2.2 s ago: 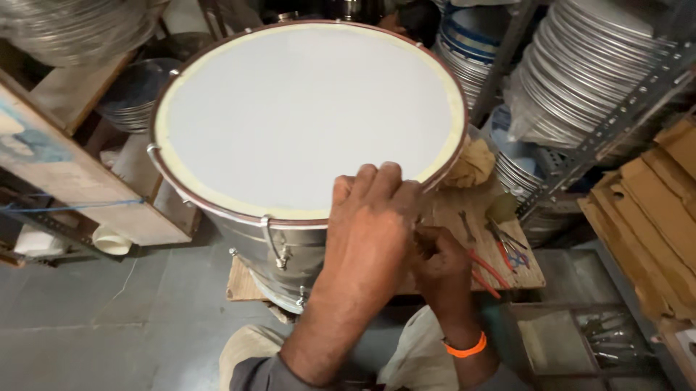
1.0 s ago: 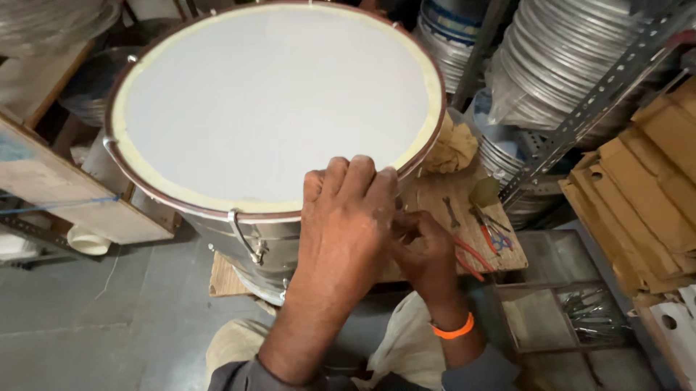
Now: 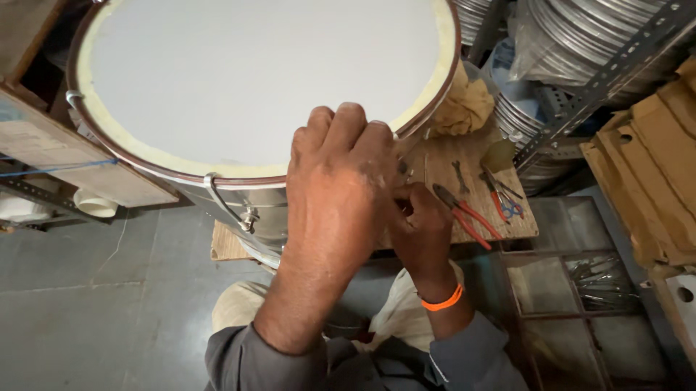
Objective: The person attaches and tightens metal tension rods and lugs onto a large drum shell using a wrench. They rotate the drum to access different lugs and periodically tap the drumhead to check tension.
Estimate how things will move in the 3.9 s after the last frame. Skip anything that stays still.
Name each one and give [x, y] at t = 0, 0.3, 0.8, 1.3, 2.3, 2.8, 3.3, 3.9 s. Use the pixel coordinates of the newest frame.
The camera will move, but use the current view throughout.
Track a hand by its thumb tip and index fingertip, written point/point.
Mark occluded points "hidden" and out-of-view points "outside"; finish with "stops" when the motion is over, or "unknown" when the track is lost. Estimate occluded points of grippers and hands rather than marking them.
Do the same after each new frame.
large metal drum with white drumhead: [262, 92] [262, 92] [262, 92] [262, 92] [272, 106] [282, 112] [288, 110] [239, 116]
left hand: [387, 158]/[381, 153] [386, 155]/[381, 147] [394, 176]/[397, 144] [386, 183]/[387, 127] [138, 194]/[128, 161] [119, 152]/[113, 119] [34, 47]/[59, 50] [34, 39]/[56, 41]
right hand: [383, 196]/[393, 196] [390, 201]/[392, 194] [393, 199]/[402, 183] [412, 187]/[416, 185] outside/[452, 22] [448, 17]/[446, 39] [451, 40]/[442, 60] [524, 13]/[490, 28]

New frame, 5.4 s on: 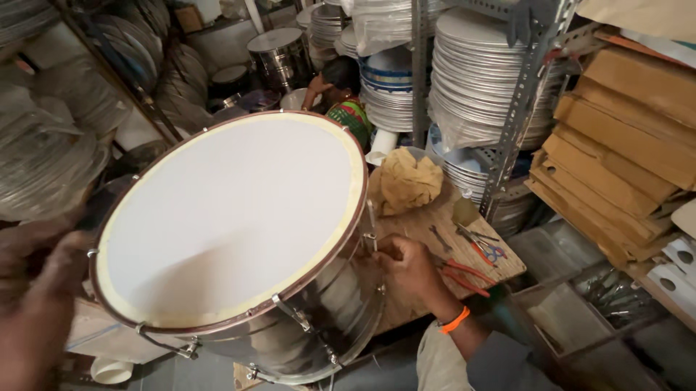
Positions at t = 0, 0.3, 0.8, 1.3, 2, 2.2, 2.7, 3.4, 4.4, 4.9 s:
left hand: [84, 239]/[76, 215] [306, 207]/[313, 181] [362, 224]/[354, 216] [364, 217]/[358, 215] [361, 215]/[359, 213] [361, 215]/[357, 214] [361, 216]/[356, 215] [360, 217]/[360, 204] [363, 217]/[367, 193] [363, 219]/[367, 193]
right hand: [375, 256]/[378, 250] [372, 244]/[375, 233] [375, 231]/[379, 232] [376, 226]/[382, 217] [380, 226]/[380, 216] [373, 221]/[378, 217] [374, 220]/[378, 216] [374, 220]/[377, 215] [378, 236]/[398, 167] [381, 247]/[389, 234]

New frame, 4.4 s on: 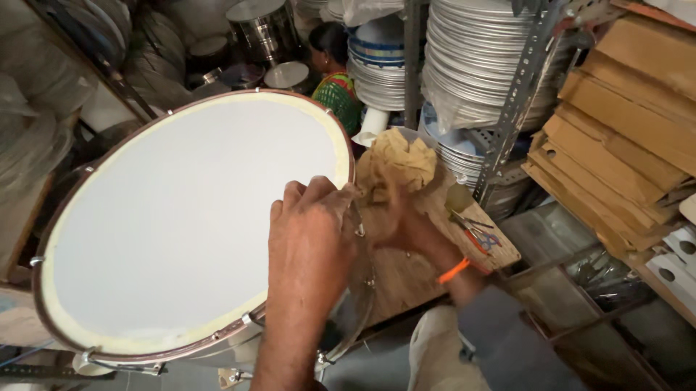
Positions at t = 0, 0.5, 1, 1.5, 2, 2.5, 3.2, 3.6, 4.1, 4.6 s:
left hand: [347, 220]/[352, 192] [347, 221]/[351, 191] [341, 221]/[346, 198] [343, 219]/[345, 205] [354, 226]/[341, 199] [358, 226]/[349, 214] [357, 229]/[352, 215] [356, 227]/[347, 215] [366, 212]/[358, 199] [372, 226]/[360, 208]
right hand: [367, 231]/[390, 154] [371, 243]/[380, 229] [376, 236]/[375, 219] [378, 232]/[377, 219] [375, 231]/[367, 217] [390, 219]/[388, 207] [385, 222]/[383, 198] [377, 228]/[374, 199] [377, 224]/[378, 208] [376, 235]/[372, 223]

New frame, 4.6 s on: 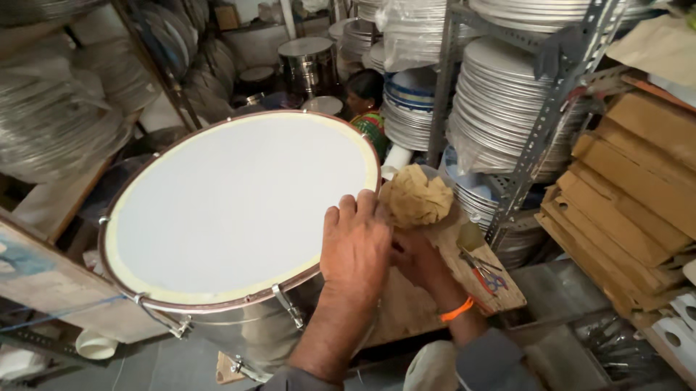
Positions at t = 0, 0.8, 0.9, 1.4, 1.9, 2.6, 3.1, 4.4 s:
large metal drum with white drumhead: [248, 234] [247, 233] [244, 230] [252, 223] [247, 225] [250, 224] [259, 210] [259, 210]
left hand: [383, 232]/[376, 215] [96, 292]/[115, 280] [108, 277]/[121, 264] [104, 229]/[119, 221] [100, 199]/[116, 209] [104, 198]/[115, 205] [176, 211]/[173, 201] [426, 188]/[414, 140]
right hand: [383, 249]/[380, 239] [369, 145]/[368, 156] [371, 144]/[370, 154] [384, 154]/[383, 162] [451, 105]/[437, 97] [472, 125]/[459, 108] [383, 256]/[387, 250] [353, 275]/[369, 261]

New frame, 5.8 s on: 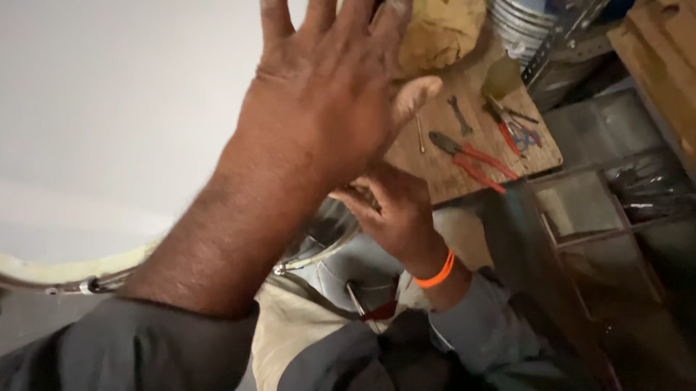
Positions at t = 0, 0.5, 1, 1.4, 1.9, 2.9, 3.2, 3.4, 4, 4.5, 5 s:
large metal drum with white drumhead: [141, 125] [141, 125] [141, 125] [132, 138] [155, 126] [104, 94] stops
left hand: [433, 80]/outside [436, 104]/outside [250, 283]/[181, 275] [230, 279]/[133, 267] [19, 235]/[67, 183] [258, 168]/[263, 121] [262, 164]/[263, 131] [263, 158]/[263, 128] [237, 179]/[212, 159] [228, 178]/[204, 149] [376, 59]/outside
right hand: [333, 192]/[347, 175] [356, 200]/[352, 183] [351, 175]/[358, 148] [329, 169]/[339, 154] [238, 247]/[237, 226] [323, 189]/[331, 173] [322, 185]/[332, 173] [319, 185]/[331, 172] [361, 31]/outside [313, 3]/outside [316, 210]/[330, 187]

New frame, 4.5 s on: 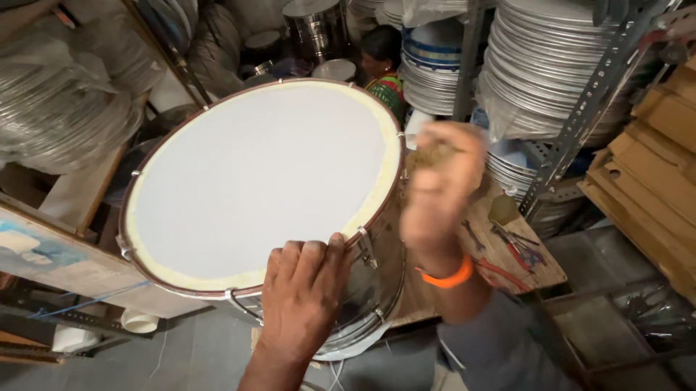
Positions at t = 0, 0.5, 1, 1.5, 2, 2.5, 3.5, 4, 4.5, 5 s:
left hand: [344, 252]/[339, 233] [432, 190]/[403, 129] [436, 204]/[414, 138] [440, 206]/[416, 138] [438, 205]/[413, 144] [440, 200]/[416, 140] [438, 203]/[403, 148] [437, 200]/[402, 148] [440, 199]/[404, 146] [299, 310]/[249, 287]
right hand: [425, 172]/[429, 136] [371, 293]/[383, 274] [379, 277]/[380, 256] [382, 275]/[385, 254] [390, 268]/[386, 258] [397, 270]/[399, 255] [393, 258]/[394, 248] [394, 265]/[400, 261] [400, 255]/[398, 237] [388, 257]/[391, 230]

